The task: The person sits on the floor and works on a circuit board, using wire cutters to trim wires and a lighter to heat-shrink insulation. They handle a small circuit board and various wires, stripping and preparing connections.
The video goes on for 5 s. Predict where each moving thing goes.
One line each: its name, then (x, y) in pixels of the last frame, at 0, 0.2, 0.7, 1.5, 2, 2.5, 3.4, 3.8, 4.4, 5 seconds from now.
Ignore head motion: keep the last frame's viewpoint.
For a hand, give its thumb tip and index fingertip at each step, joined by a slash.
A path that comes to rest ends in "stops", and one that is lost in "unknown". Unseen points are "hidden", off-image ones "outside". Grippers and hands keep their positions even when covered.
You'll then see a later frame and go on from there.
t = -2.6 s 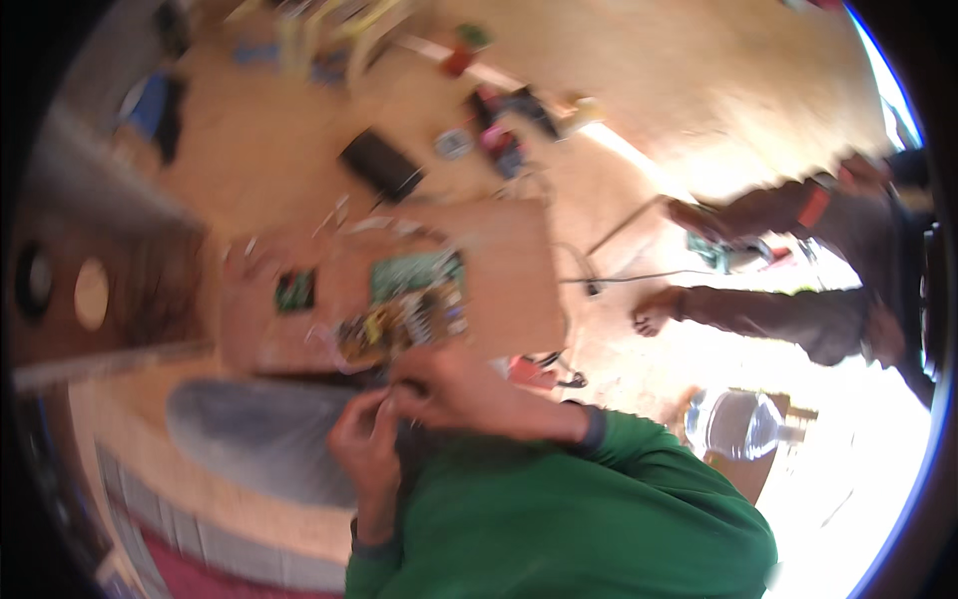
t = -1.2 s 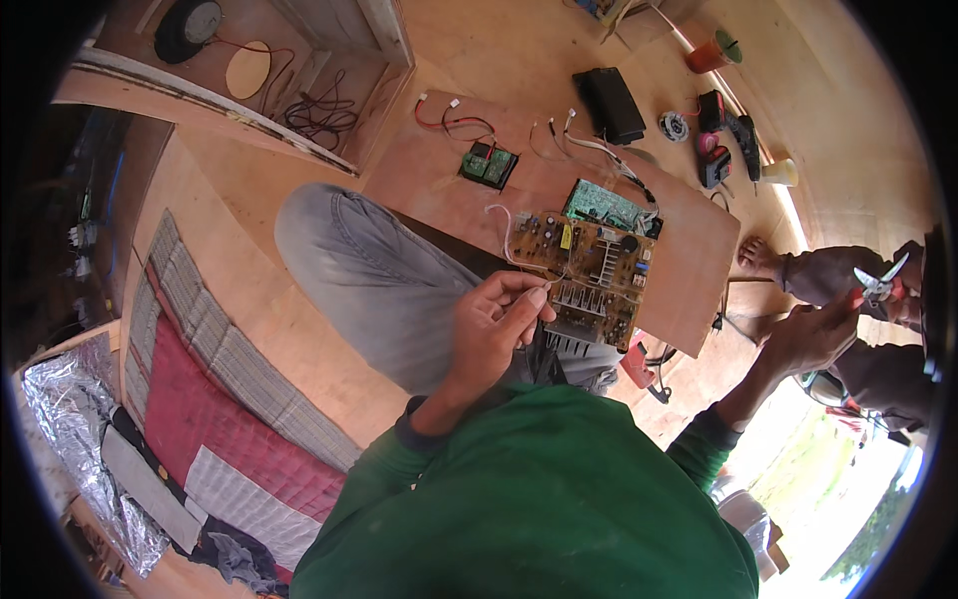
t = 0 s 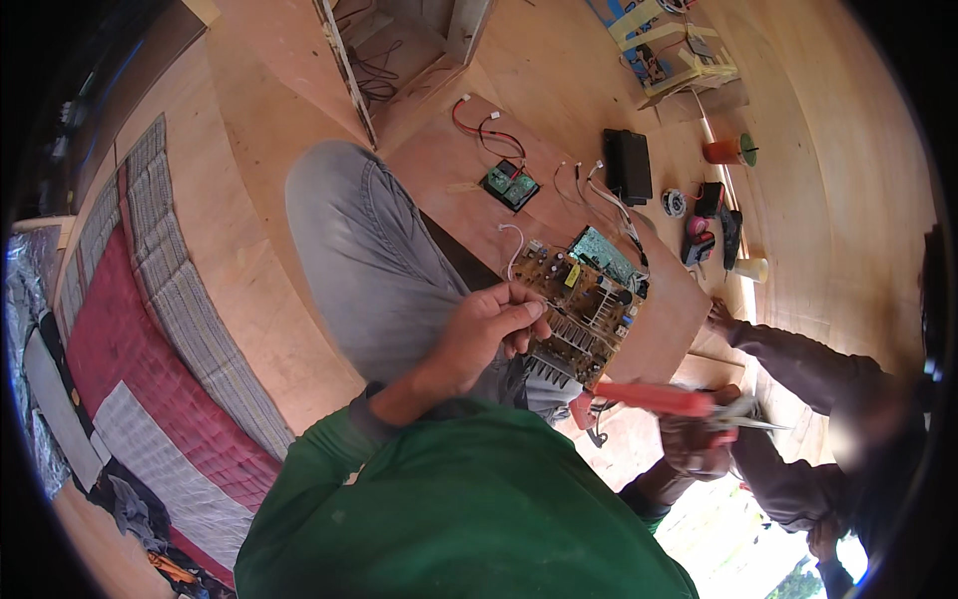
red-handled wire cutters: (704, 410) (558, 379) (555, 339) (567, 360) (570, 360) (576, 353) (579, 344) (574, 340) (564, 348) (612, 364)
thin wire: (545, 305) (543, 309) (532, 297) (535, 309) (539, 320) (535, 327) (537, 320) (532, 317) (537, 322) hidden
left hand: (535, 305)/(540, 308) (532, 306)/(538, 308) (524, 300)/(529, 300) (526, 318)/(528, 307) (531, 328)/(532, 321) (528, 333)/(526, 331) (528, 323)/(530, 315) (523, 317)/(525, 311) (530, 323)/(524, 320) (508, 307)/(509, 302)
right hand: (695, 466)/(713, 392) (554, 438)/(534, 388) (513, 402)/(525, 330) (574, 388)/(547, 400) (548, 398)/(562, 394) (543, 394)/(579, 401) (557, 391)/(566, 381) (557, 377)/(564, 376) (552, 395)/(544, 390) (608, 435)/(569, 395)

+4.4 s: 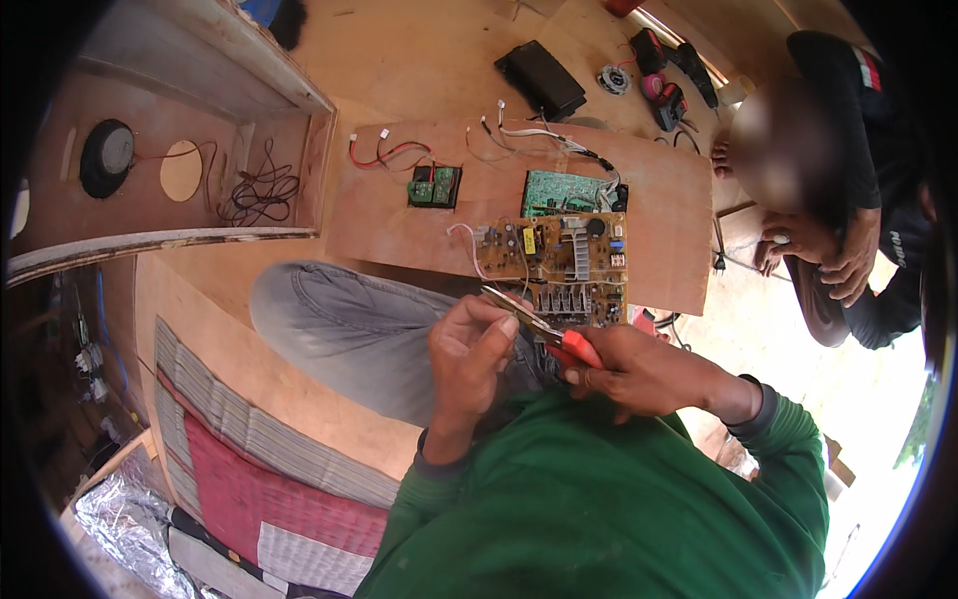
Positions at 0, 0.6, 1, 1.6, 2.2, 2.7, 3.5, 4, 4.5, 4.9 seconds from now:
red-handled wire cutters: (548, 332) (591, 336) (734, 316) (723, 356) (709, 351) (697, 358) stops
thin wire: (516, 316) hidden hidden (521, 306) (531, 310) (538, 313) (548, 329) (541, 334) (526, 332) (522, 332)
left hand: (508, 322)/(503, 321) (480, 319)/(481, 312) (489, 312)/(493, 305) (508, 309)/(510, 299) (519, 317)/(516, 304) (518, 311)/(521, 304) (538, 332)/(535, 322) (531, 343)/(525, 331) (517, 339)/(516, 328) (517, 338)/(515, 325)
right hand: (571, 376)/(568, 369) (644, 394)/(590, 366) (752, 370)/(721, 343) (731, 385)/(712, 366) (716, 370)/(707, 367) (702, 360)/(698, 367) (758, 311)/(759, 307) (545, 350)/(567, 315) (541, 350)/(543, 326) (537, 357)/(537, 330)

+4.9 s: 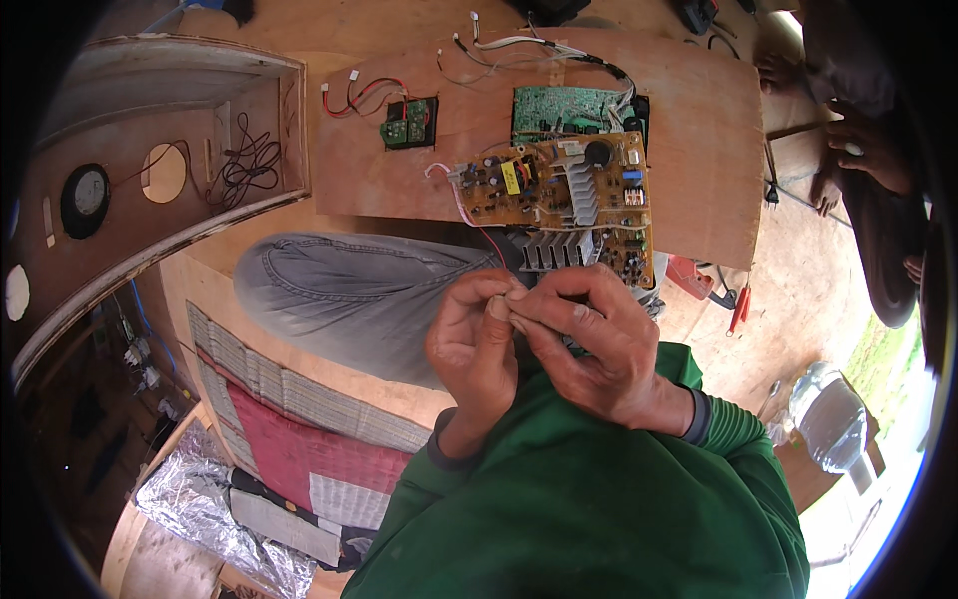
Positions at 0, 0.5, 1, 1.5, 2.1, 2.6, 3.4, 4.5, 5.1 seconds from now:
thin wire: (507, 298) (502, 295) (524, 279) (469, 273) hidden hidden hidden hidden hidden
left hand: (502, 304)/(500, 289) (507, 302)/(511, 289) (498, 302)/(506, 296) (443, 244)/(447, 236) (491, 243)/(487, 229) (453, 288)/(421, 262) (470, 340)/(424, 317) (676, 305)/(669, 291) (691, 300)/(683, 286)
right hand: (529, 327)/(520, 299) (532, 330)/(517, 304) (541, 303)/(539, 283) (754, 289)/(755, 286) (718, 299)/(729, 285) (731, 278)/(743, 260) (665, 213)/(665, 196) (672, 302)/(683, 279) (679, 301)/(693, 276)

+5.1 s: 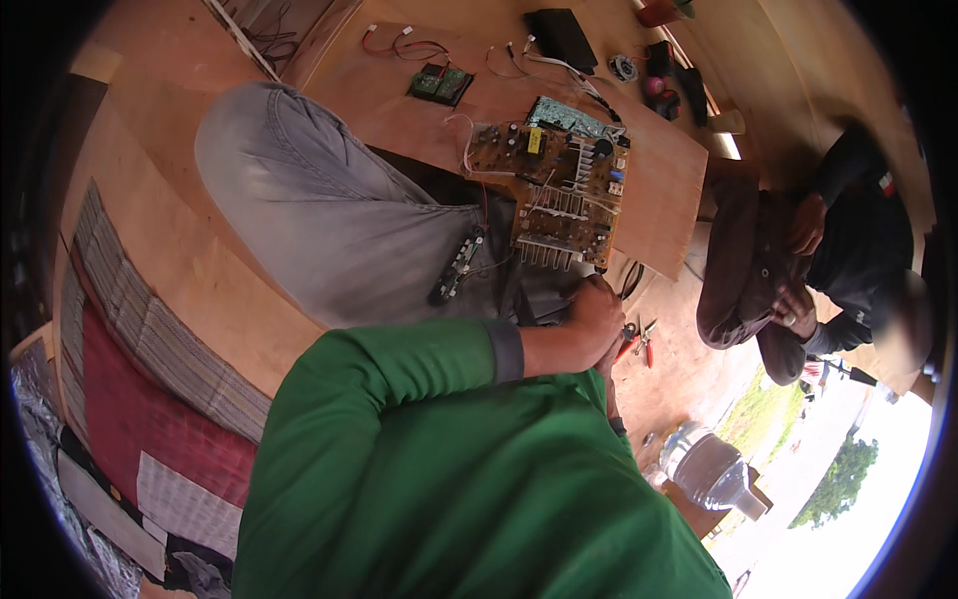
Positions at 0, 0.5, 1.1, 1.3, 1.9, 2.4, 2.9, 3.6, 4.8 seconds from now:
red lighter: hidden hidden hidden hidden hidden (652, 324) (652, 187) (495, 253) (492, 257)
left hand: (600, 323)/(593, 313) (603, 323)/(602, 316) (614, 309)/(614, 287) (618, 304)/(605, 284) (617, 298)/(634, 282) (647, 337)/(643, 325) (519, 215)/(512, 196) (446, 222)/(443, 206) (444, 236)/(444, 225)
right hand: (584, 328)/(601, 308) (584, 342)/(603, 321) (575, 339)/(597, 315) (575, 305)/(598, 284) (583, 326)/(594, 308) (646, 327)/(634, 307) (671, 172)/(612, 169) (499, 230)/(488, 267) (496, 229)/(477, 268)

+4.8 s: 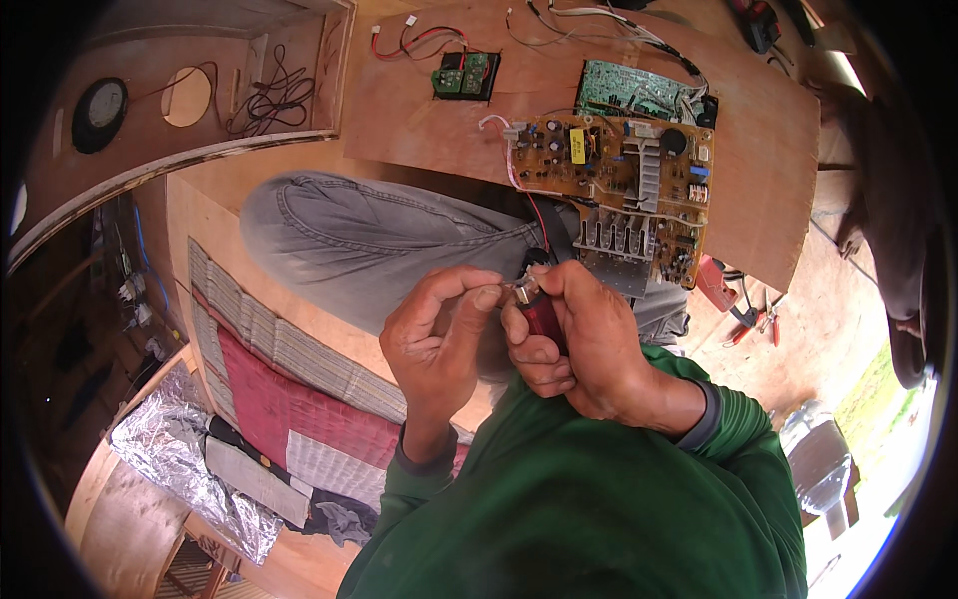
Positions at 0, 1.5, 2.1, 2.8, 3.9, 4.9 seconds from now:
red lighter: (539, 311) (542, 310) (542, 314) (629, 315) (870, 116) (657, 274)
thin wire: (509, 285) (510, 283) (510, 287) (536, 278) (561, 278) (577, 290)
left hand: (487, 291)/(485, 278) (490, 290)/(488, 278) (489, 291)/(486, 282) (515, 295)/(513, 274) (539, 299)/(530, 285) (559, 307)/(548, 292)
right hand: (545, 271)/(519, 330) (548, 273)/(523, 328) (548, 277)/(522, 332) (603, 303)/(571, 244) (820, 90)/(829, 61) (600, 288)/(592, 279)

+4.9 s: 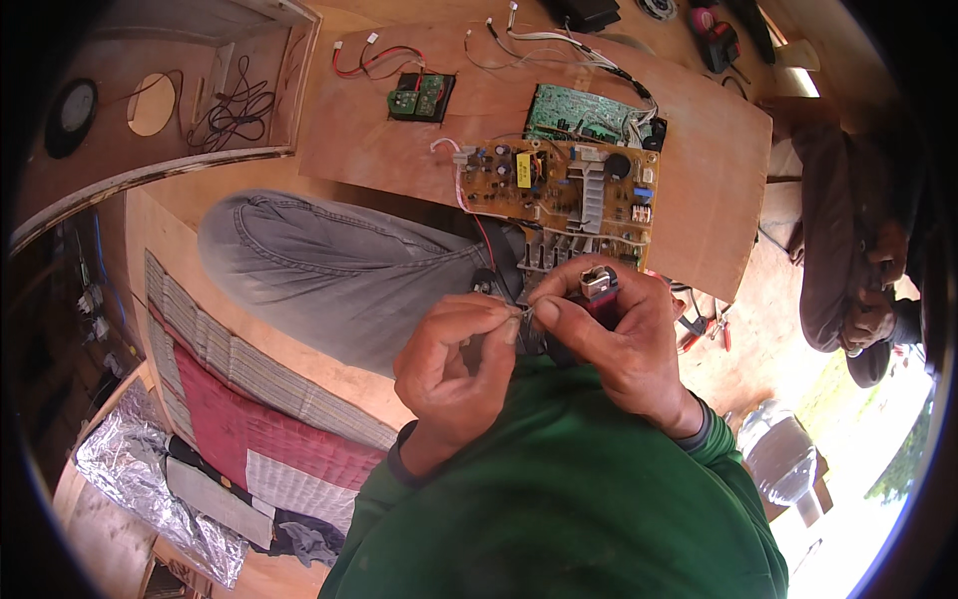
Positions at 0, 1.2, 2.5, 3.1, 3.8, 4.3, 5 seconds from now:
red lighter: (600, 294) (592, 308) (549, 297) (546, 292) (557, 292) (571, 310) (560, 302)
thin wire: (522, 310) (511, 316) (495, 318) (488, 316) (498, 317) stops
left hand: (505, 326)/(495, 312) (491, 329)/(501, 319) (469, 325)/(497, 321) (461, 323)/(492, 329) (485, 328)/(486, 313) (499, 330)/(487, 315) (488, 323)/(497, 315)
right hand: (545, 308)/(537, 299) (532, 314)/(521, 295) (504, 308)/(499, 324) (502, 304)/(493, 311) (505, 304)/(508, 301) (514, 324)/(512, 302) (508, 319)/(505, 306)

